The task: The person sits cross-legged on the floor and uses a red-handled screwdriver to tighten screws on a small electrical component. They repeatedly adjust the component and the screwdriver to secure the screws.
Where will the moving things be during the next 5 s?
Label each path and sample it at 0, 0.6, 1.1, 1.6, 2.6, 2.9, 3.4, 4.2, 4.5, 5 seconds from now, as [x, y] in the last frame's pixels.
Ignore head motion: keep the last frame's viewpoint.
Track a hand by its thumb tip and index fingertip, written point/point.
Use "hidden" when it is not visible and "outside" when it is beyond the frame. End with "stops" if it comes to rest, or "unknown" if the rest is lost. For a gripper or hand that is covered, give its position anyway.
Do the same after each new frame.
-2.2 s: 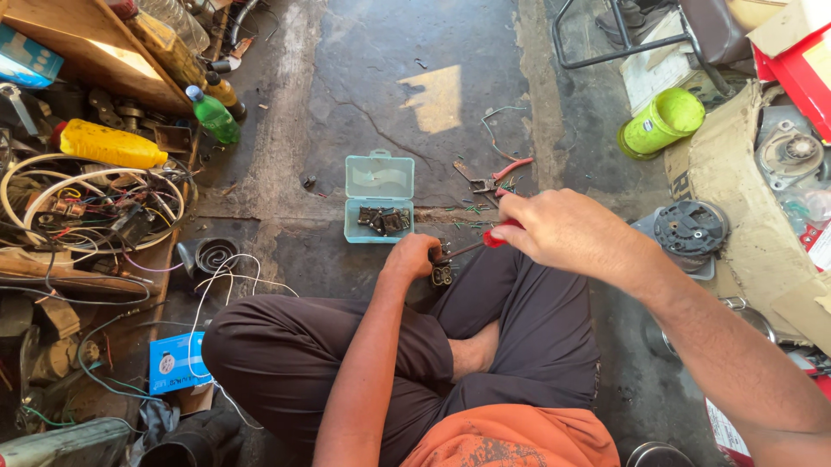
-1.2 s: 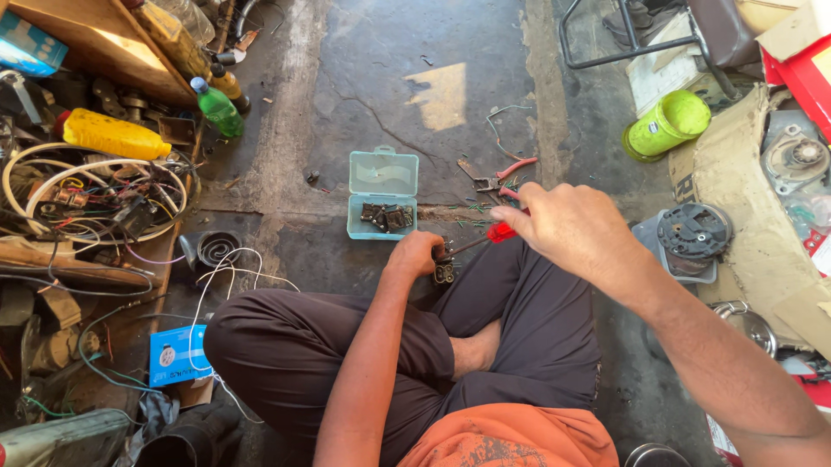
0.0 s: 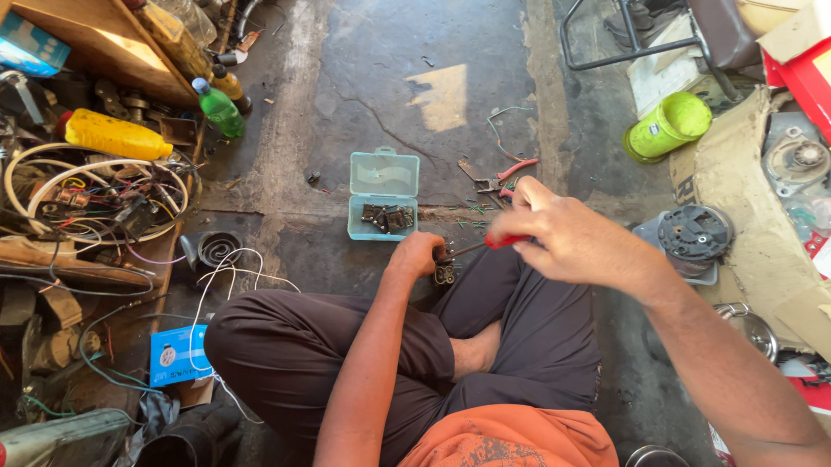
red-handled screwdriver: [491, 241] [491, 233] [492, 238] [490, 242] [487, 237] [495, 237] [500, 233] [497, 174] [489, 181] [513, 179]
left hand: [426, 263]/[439, 254] [426, 264]/[440, 254] [428, 265]/[439, 255] [435, 266]/[438, 255] [441, 270]/[438, 256] [440, 270]/[438, 256] [430, 264]/[439, 255] [445, 263]/[427, 254] stops
right hand: [508, 250]/[496, 226] [502, 226]/[506, 187] [499, 245]/[511, 224] [510, 248]/[510, 227] [509, 236]/[502, 220] [511, 225]/[530, 216] [522, 229]/[523, 214] [552, 144]/[543, 143] [536, 162]/[518, 163] [567, 159]/[564, 159]

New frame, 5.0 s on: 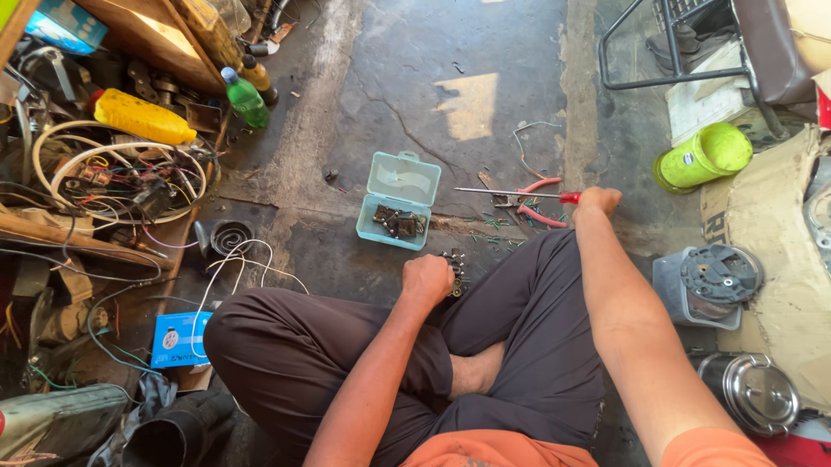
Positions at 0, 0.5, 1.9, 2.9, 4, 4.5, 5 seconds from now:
red-handled screwdriver: [535, 195] [522, 198] [517, 203] stops
left hand: [450, 269]/[438, 274] [450, 270]/[439, 266] [443, 263]/[433, 274] [428, 232]/[432, 240] [449, 249]/[440, 246] [449, 251]/[438, 241] [446, 248]/[431, 249]
right hand: [594, 180]/[590, 180] [557, 169]/[595, 168] [457, 259]/[456, 250] [455, 256]/[454, 248] [466, 229]/[462, 226] [449, 252]/[454, 243] [451, 256]/[450, 247]

